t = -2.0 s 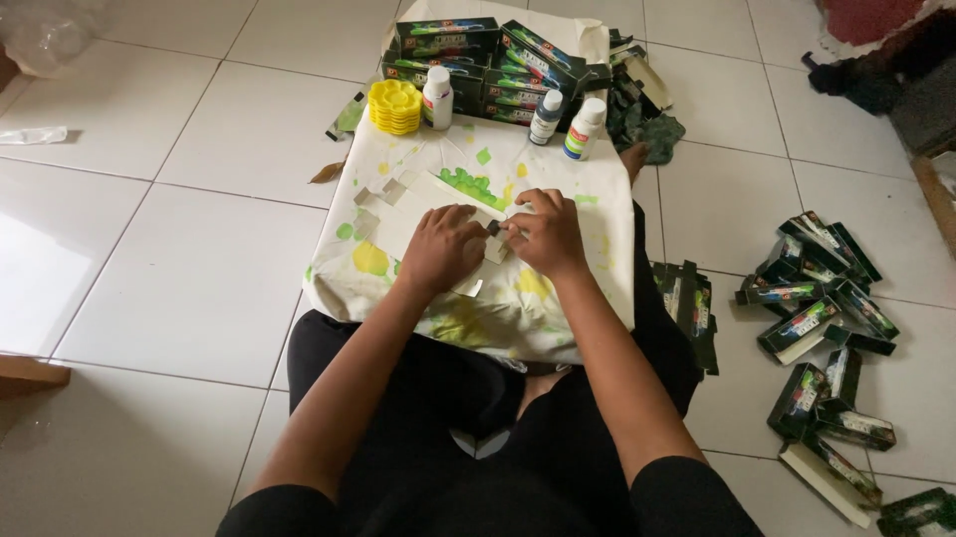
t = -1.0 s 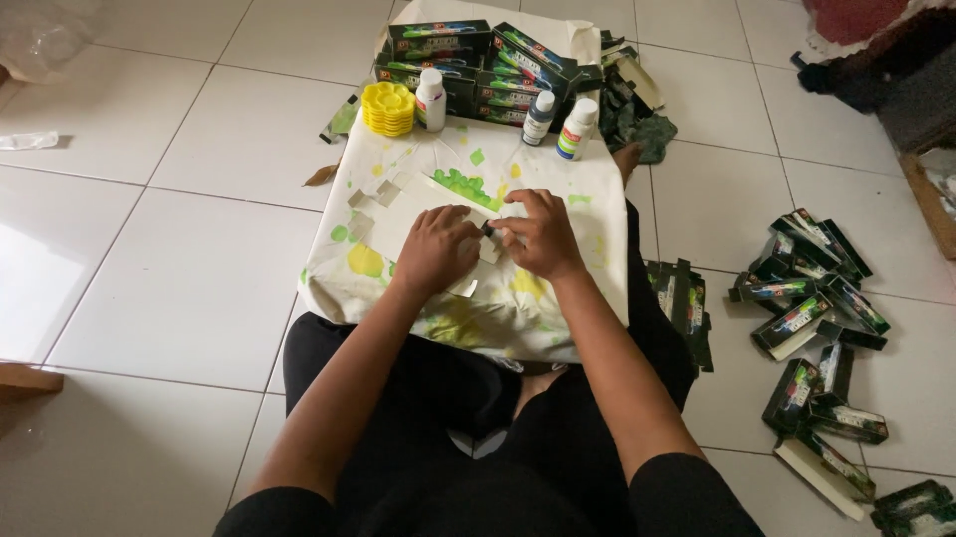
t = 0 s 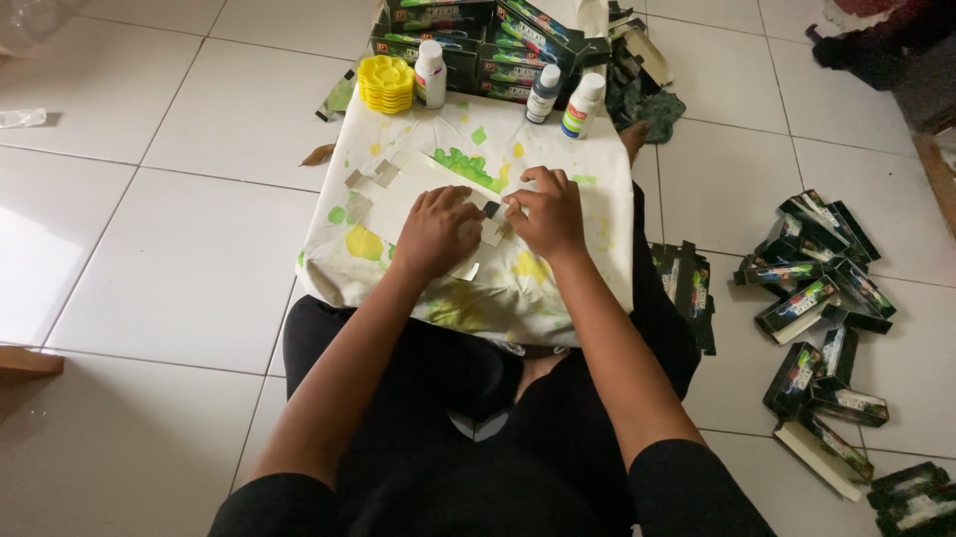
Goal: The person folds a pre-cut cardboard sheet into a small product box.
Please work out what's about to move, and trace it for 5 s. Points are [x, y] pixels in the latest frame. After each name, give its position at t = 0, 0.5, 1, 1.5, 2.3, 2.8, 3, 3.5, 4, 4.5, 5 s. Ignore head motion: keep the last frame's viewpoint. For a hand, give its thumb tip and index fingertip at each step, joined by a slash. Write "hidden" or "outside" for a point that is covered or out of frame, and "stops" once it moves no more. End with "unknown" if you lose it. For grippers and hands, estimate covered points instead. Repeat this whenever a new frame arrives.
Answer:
left hand: [478, 232]/[479, 220] [479, 231]/[478, 220] [479, 233]/[479, 219] [480, 233]/[478, 218] [472, 232]/[471, 217] [495, 251]/[478, 204] [494, 239]/[474, 199] [469, 226]/[473, 204] [472, 229]/[471, 208] stops
right hand: [512, 204]/[508, 205] [506, 209]/[503, 211] [512, 202]/[506, 202] [506, 208]/[502, 210] [515, 212]/[489, 200] [514, 206]/[501, 202] [514, 208]/[500, 200] [509, 219]/[496, 202] [500, 218]/[503, 222] [503, 218]/[485, 206] [502, 213]/[495, 208]

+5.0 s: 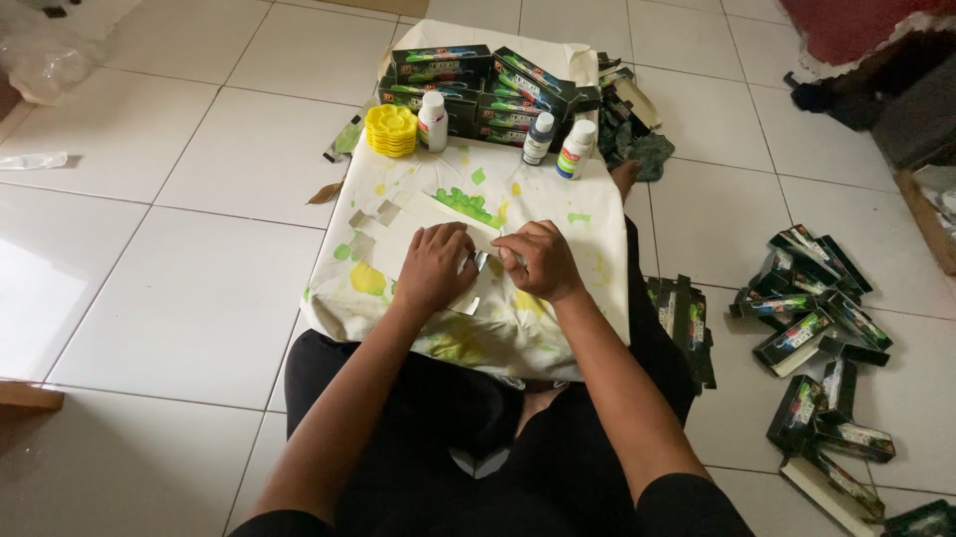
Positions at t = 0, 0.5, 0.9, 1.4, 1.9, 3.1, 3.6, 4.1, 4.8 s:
left hand: [470, 264]/[468, 250] [470, 263]/[468, 251] [464, 261]/[475, 224] stops
right hand: [501, 251]/[494, 246] [504, 246]/[495, 242] [497, 275]/[487, 268] [498, 262]/[492, 256] [491, 263]/[491, 260] [491, 259]/[493, 256] [491, 258]/[491, 252] [494, 254]/[483, 238] [492, 263]/[488, 259]

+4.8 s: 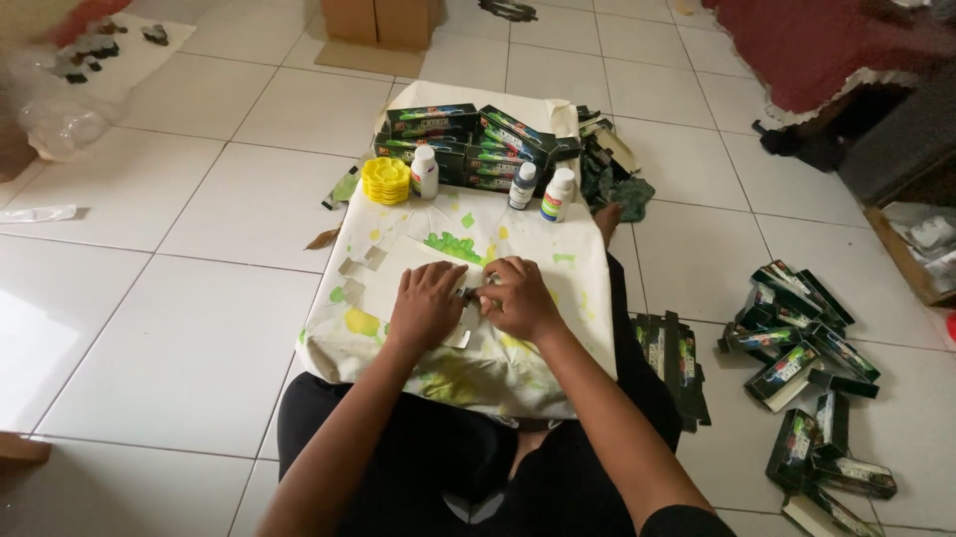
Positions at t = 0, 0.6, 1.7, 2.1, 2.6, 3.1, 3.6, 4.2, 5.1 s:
right hand: [482, 302]/[478, 299] [483, 311]/[479, 308] [485, 295]/[480, 286] [485, 294]/[481, 284] [482, 309]/[469, 304] [484, 291]/[480, 288] [477, 312]/[475, 311] [482, 298]/[480, 297] [484, 298]/[471, 273]

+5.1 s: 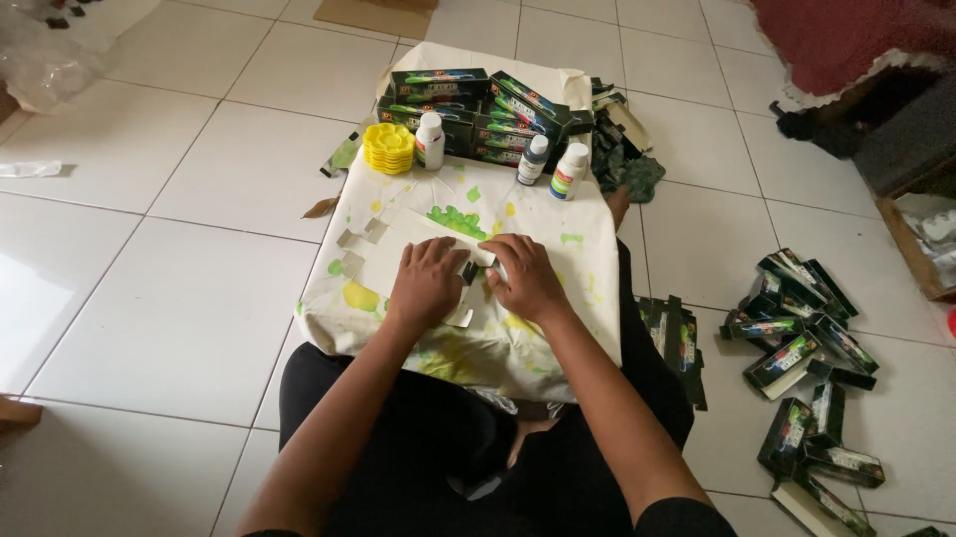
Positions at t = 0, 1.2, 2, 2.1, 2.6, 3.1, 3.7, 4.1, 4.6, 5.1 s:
pre-cut cardboard box sheet: [421, 267] [422, 266] [431, 250] [431, 250] [429, 253] [422, 236] [423, 238] [431, 239] [439, 243] [442, 246]
left hand: [453, 280]/[465, 256] [471, 292]/[471, 253] [487, 310]/[477, 260] [486, 300]/[476, 260] [485, 301]/[466, 280] [462, 250]/[453, 253] [474, 274]/[457, 263] [473, 283]/[467, 275] [485, 302]/[475, 289] [486, 301]/[483, 289]
right hand: [489, 273]/[477, 247] [485, 285]/[482, 280] [500, 268]/[491, 242] [500, 268]/[491, 240] [512, 255]/[502, 228] [495, 277]/[476, 265] [506, 259]/[495, 250] [499, 273]/[474, 256] [496, 271]/[467, 255] [491, 275]/[474, 245]

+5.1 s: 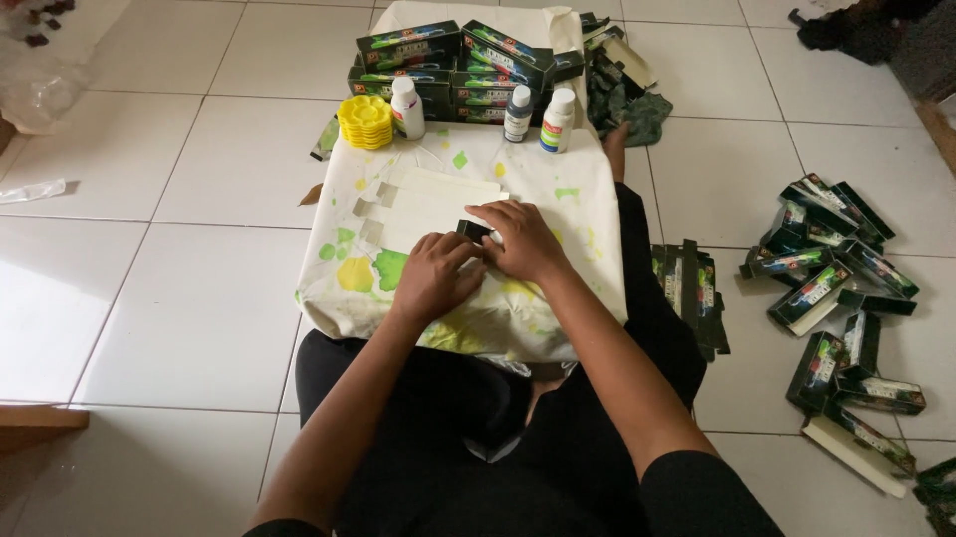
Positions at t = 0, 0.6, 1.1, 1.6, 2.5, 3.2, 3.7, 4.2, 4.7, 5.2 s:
left hand: [482, 268]/[478, 257] [472, 268]/[472, 259] [482, 277]/[479, 264] [467, 267]/[471, 238] [469, 264]/[457, 228] stops
right hand: [486, 241]/[464, 212] [477, 244]/[476, 228] [476, 243]/[482, 228] [486, 226]/[488, 228] [483, 247]/[486, 250] [486, 233]/[495, 237] [483, 242]/[487, 245] [482, 247]/[484, 253] [489, 230]/[488, 231] [489, 227]/[495, 233]

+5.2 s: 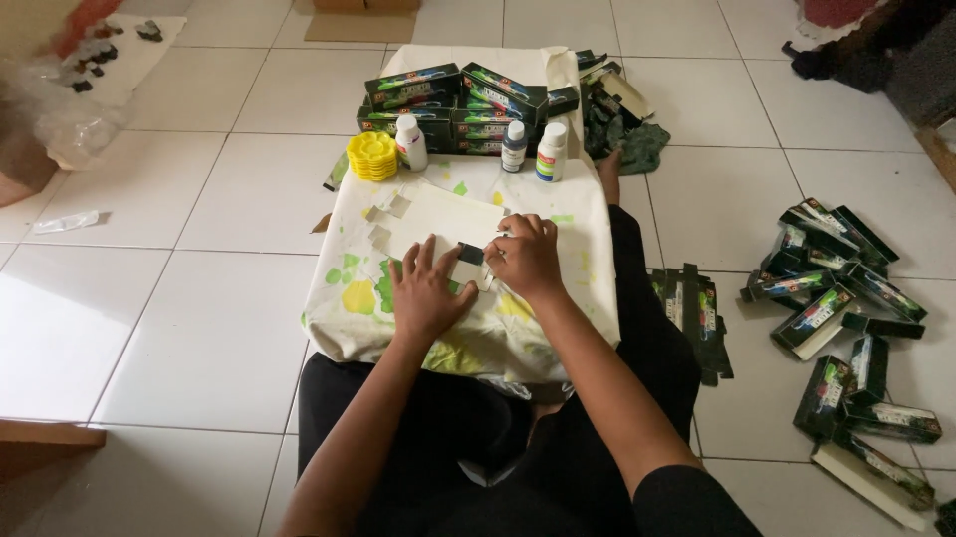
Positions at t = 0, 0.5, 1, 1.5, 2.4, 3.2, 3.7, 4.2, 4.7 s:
left hand: [471, 286]/[458, 248] [471, 284]/[457, 247] [469, 284]/[455, 247] [471, 285]/[458, 247] [464, 286]/[469, 258] [453, 276]/[452, 244] [463, 271]/[446, 250] stops
right hand: [489, 248]/[496, 254] [489, 249]/[495, 255] [492, 244]/[498, 248] [490, 244]/[497, 250] [485, 262]/[479, 258] [483, 268]/[478, 249] [483, 268]/[488, 260] [476, 263]/[487, 269] [475, 277]/[484, 281]

